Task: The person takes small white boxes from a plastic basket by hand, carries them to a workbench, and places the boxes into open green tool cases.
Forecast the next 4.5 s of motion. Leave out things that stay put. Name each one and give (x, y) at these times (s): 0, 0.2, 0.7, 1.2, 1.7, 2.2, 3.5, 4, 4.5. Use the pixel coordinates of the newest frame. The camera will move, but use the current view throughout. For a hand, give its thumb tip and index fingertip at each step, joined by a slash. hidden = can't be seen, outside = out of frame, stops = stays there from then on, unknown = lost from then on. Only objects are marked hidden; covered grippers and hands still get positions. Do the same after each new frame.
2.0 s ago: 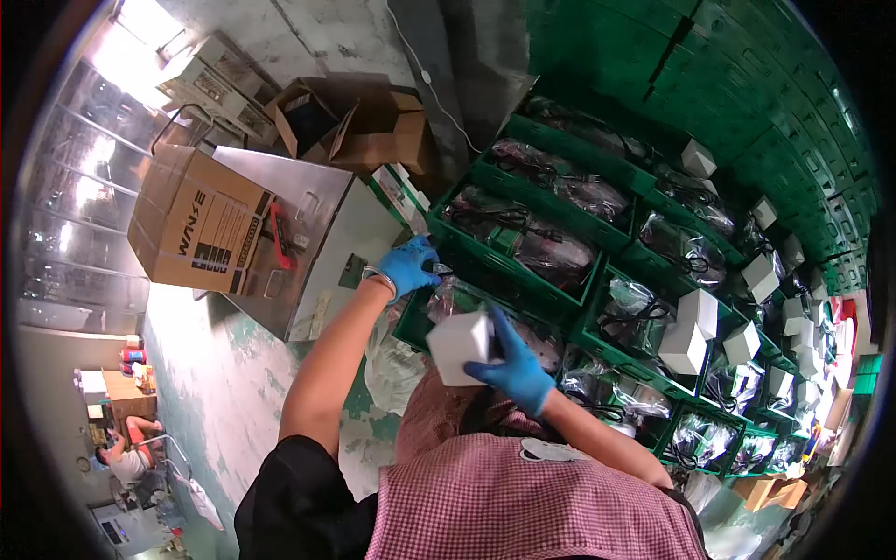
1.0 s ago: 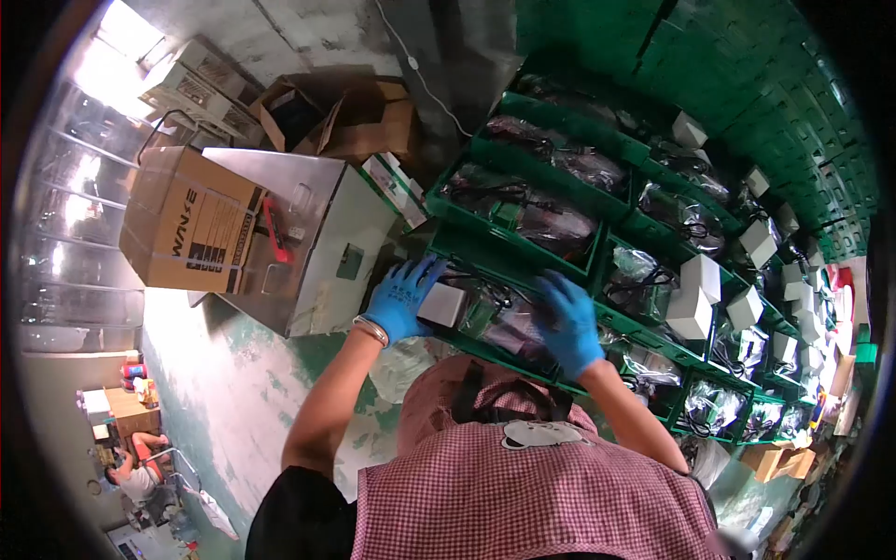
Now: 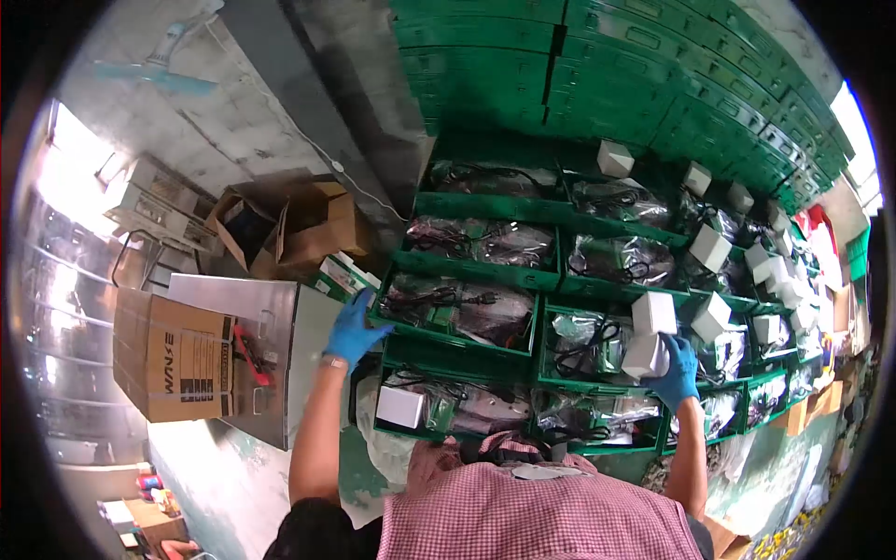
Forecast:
small white box: (645, 356) (656, 349) (452, 307) (406, 321) stops
small white box: (654, 314) (654, 314) (654, 314) (654, 314) (657, 315) (661, 298) (426, 239) stops
small white box: (711, 318) (711, 318) (711, 318) (711, 318) (711, 318) (711, 318) (711, 318) (715, 313) (496, 160)
left hand: (388, 328)/(369, 289) (407, 318)/(389, 266) (406, 293)/(386, 272) (408, 294)/(387, 271) (415, 250)/(405, 225) (430, 227)/(413, 214) (425, 189)/(414, 176) (434, 184)/(431, 173) (437, 169)/(425, 160)
right hand: (647, 380)/(664, 333) (652, 374)/(672, 326) (459, 333)/(475, 277) (456, 359)/(448, 328) (656, 335)/(685, 315) (659, 324)/(685, 291) (690, 328)/(712, 311) (711, 313)/(736, 317) (510, 192)/(530, 151)

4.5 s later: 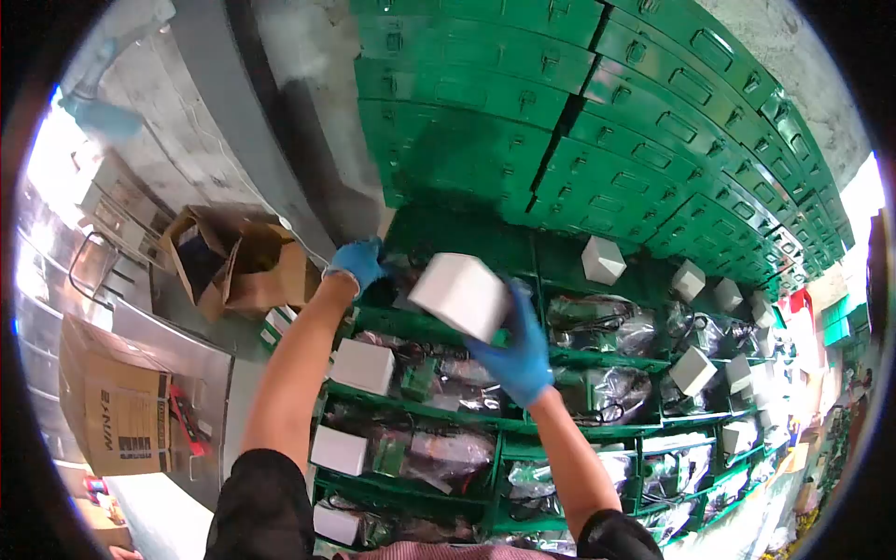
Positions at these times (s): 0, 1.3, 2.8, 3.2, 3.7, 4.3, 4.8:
small white box: (459, 295) (397, 287) stops
small white box: (692, 371) (692, 371) (628, 546) (498, 553) stops
black power cord: (548, 489) (548, 489) (548, 489) (548, 489) (548, 489) (560, 483) (569, 477)
left hand: (389, 265)/(376, 249) (431, 557)/(434, 541) (495, 533)/(471, 526) (497, 544)/(476, 532) outside/(501, 549) (582, 489)/(579, 469) (579, 486)/(573, 468)
right hand: (472, 342)/(507, 284) (610, 536)/(630, 523) outside/(656, 546) outside/(522, 557) (594, 559)/(596, 548) (702, 303)/(708, 281) (695, 290)/(711, 270)

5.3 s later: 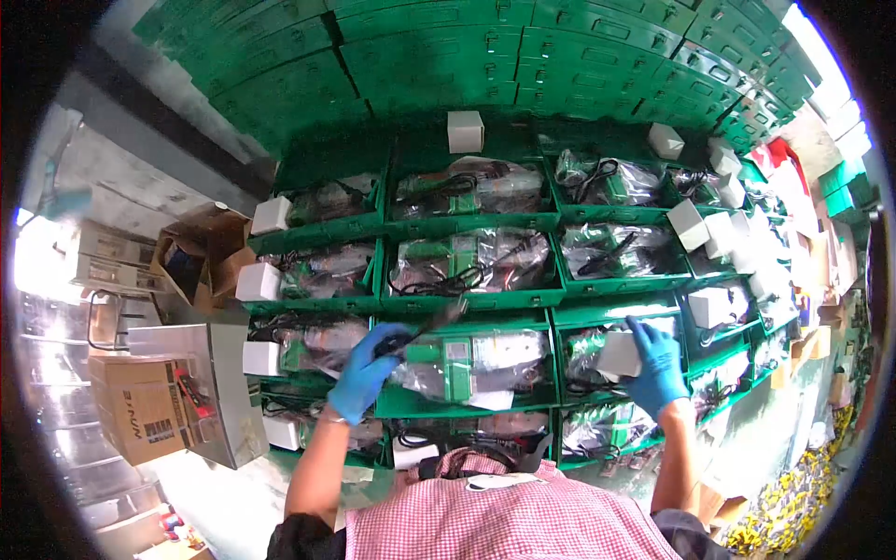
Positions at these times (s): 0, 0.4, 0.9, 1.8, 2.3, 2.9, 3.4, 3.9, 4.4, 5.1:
small white box: (620, 354) (609, 356) (407, 396) stops
small white box: (687, 224) (687, 224) (687, 224) (687, 224) (684, 219) (406, 278) (419, 282) stops
small white box: (465, 132) (465, 132) (465, 132) (465, 132) (465, 132) (465, 132) (465, 132) (465, 132) (459, 126) (408, 205)
black power cord: (413, 333) (443, 371) (430, 317) (426, 343) stops
black power cord: (441, 284) (441, 284) (441, 284) (453, 294) (408, 209) (427, 196) (426, 217) (463, 253) (457, 265) (457, 265)
black power cord: (441, 189) (441, 189) (441, 189) (441, 189) (441, 189) (441, 189) (441, 189) (441, 189) (444, 192) (419, 171)
left hand: (396, 363)/(410, 330) (422, 387)/(430, 351) (395, 343)/(406, 331) (435, 309)/(434, 293) (409, 235)/(413, 220) (392, 219)/(389, 206) (407, 249)/(411, 216) (423, 263)/(435, 253) (410, 211)/(411, 184) (412, 171)/(417, 167)
right hand: (626, 372)/(635, 315) (608, 382)/(631, 331) (425, 421)/(404, 381) (516, 378)/(512, 350) (679, 228)/(703, 197) (442, 291)/(435, 240) (453, 287)/(438, 259) (498, 278)/(496, 267) (443, 132)/(475, 110) (435, 222)/(414, 202)

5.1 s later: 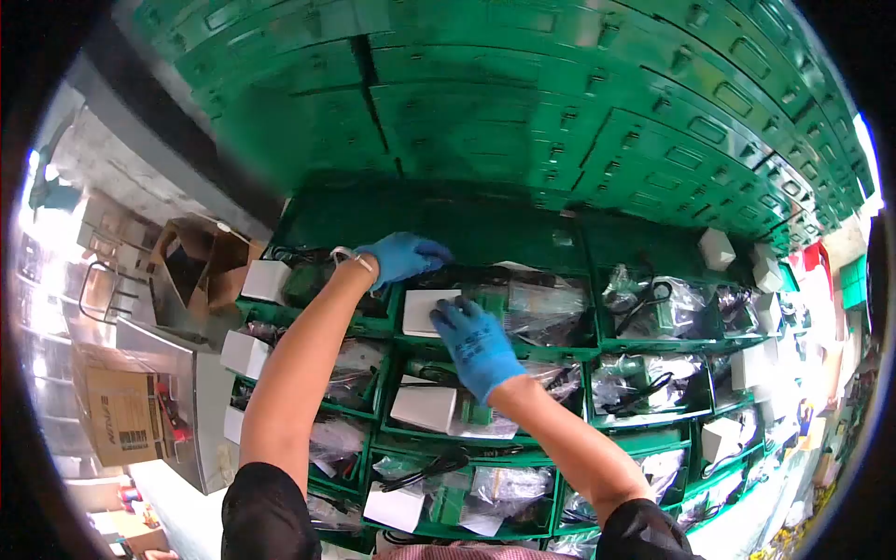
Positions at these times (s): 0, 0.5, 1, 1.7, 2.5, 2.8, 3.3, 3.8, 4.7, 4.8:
small white box: (721, 440) (721, 440) (721, 440) (684, 519) (556, 559) stops
small white box: (748, 367) (748, 367) (748, 367) (748, 367) (748, 367) (748, 367) (748, 367) (755, 377) (592, 511) (592, 511)
black power cord: hidden hidden outside outside (582, 554) (603, 548) (580, 544) stops
black power cord: hidden hidden (596, 511) (596, 511) (596, 511) (596, 511) (596, 511) (610, 468) (625, 490) (615, 487)
left hand: (441, 271)/(446, 260) (515, 378)/(523, 331) outside/(515, 546) outside (582, 557)/(587, 547) (589, 556)/(605, 543) (599, 538)/(607, 524) (611, 491)/(607, 475) (636, 486)/(649, 468) (650, 445)/(659, 424)
right hand: (458, 345)/(438, 316) (571, 545)/(579, 522) (706, 491)/(734, 467) (677, 535)/(709, 509) outside outside/(633, 550) (699, 508)/(717, 493) (745, 399)/(773, 375) (738, 445)/(759, 425) (758, 408)/(784, 390)

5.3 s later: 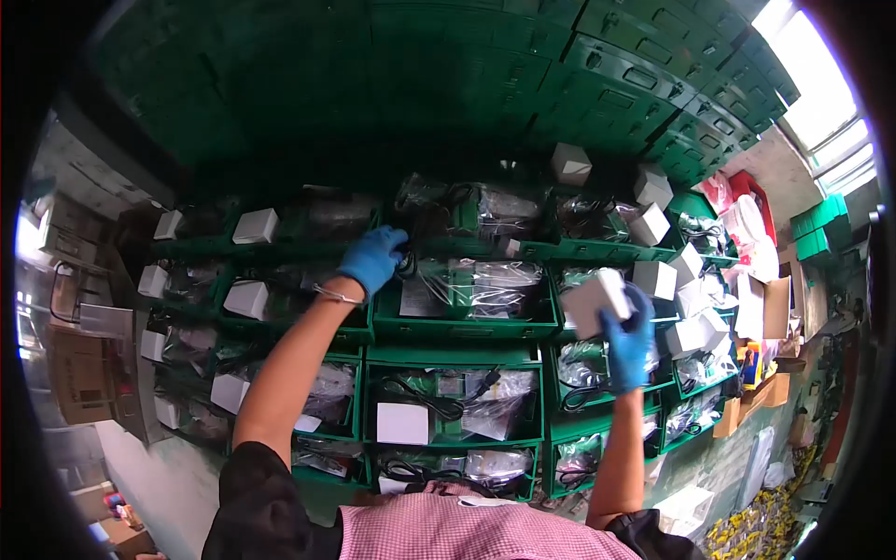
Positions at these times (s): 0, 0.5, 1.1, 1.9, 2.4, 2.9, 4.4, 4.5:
small white box: (595, 302) (403, 294) (416, 296) stops
small white box: (571, 164) (571, 164) (569, 162) (415, 208) (417, 218) stops
small white box: (654, 279) (654, 279) (654, 279) (654, 279) (654, 279) (668, 300) (549, 477) (552, 473)
black power cord: (451, 200) (451, 200) (442, 201) (407, 157) (443, 196) hidden hidden hidden
left hand: (402, 256)/(406, 242) (405, 250)/(410, 227) (432, 214)/(424, 191) (404, 172)/(413, 147) (440, 202)/(440, 185) (480, 215)/(478, 191) (597, 467)/(613, 447) (597, 474)/(612, 457)
right hand: (599, 313)/(626, 289) (398, 282)/(423, 267) (566, 171)/(591, 156) (450, 237)/(433, 200) (613, 282)/(630, 254) (667, 319)/(684, 290) (602, 504)/(600, 491) (620, 496)/(622, 482)

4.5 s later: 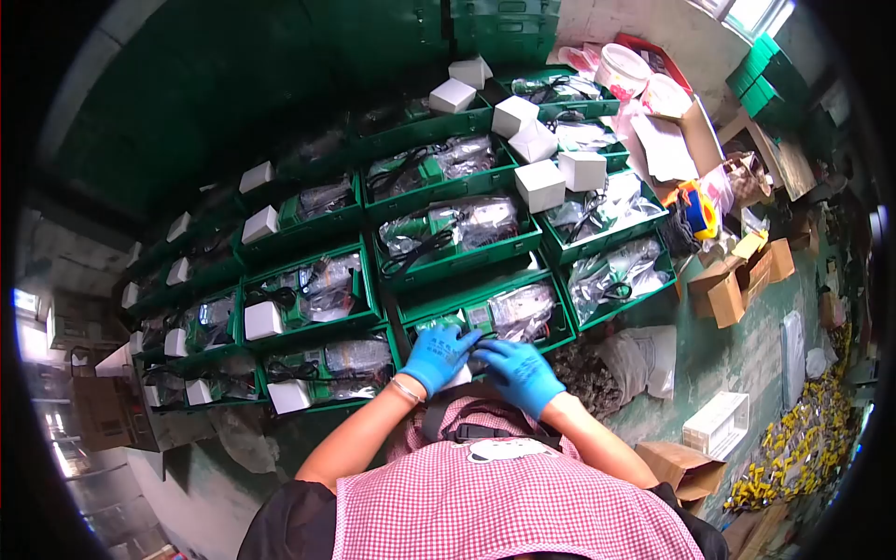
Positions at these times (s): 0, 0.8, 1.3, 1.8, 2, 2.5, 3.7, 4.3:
small white box: (540, 185) (542, 185) (400, 247) stops
small white box: (451, 97) (451, 97) (451, 97) (451, 97) (451, 97) (405, 91) (384, 133) (384, 133)
small white box: (468, 73) (468, 73) (468, 73) (468, 73) (468, 73) (468, 73) (452, 60) (377, 172)
black power cord: (480, 344) (459, 337) (445, 332) stops
black power cord: (417, 252) (357, 207) (371, 207) (449, 245) (428, 242) (428, 242) (428, 242) hidden
black power cord: (403, 167) (403, 167) (403, 167) (403, 167) (403, 167) (403, 167) (382, 164) (389, 157)
left hand: (466, 356)/(478, 332) (374, 217)/(373, 203) (375, 211)/(366, 197) (427, 229)/(444, 218) (401, 176)/(405, 162) (380, 125)/(382, 114) (379, 182)/(367, 166) (375, 158)/(375, 158)
right hand: (493, 376)/(477, 352) (552, 199)/(537, 158) (387, 236)/(389, 232) (471, 155)/(458, 135) (476, 97)/(451, 76) (414, 89)/(398, 57) (460, 74)/(458, 49) (398, 186)/(379, 166)

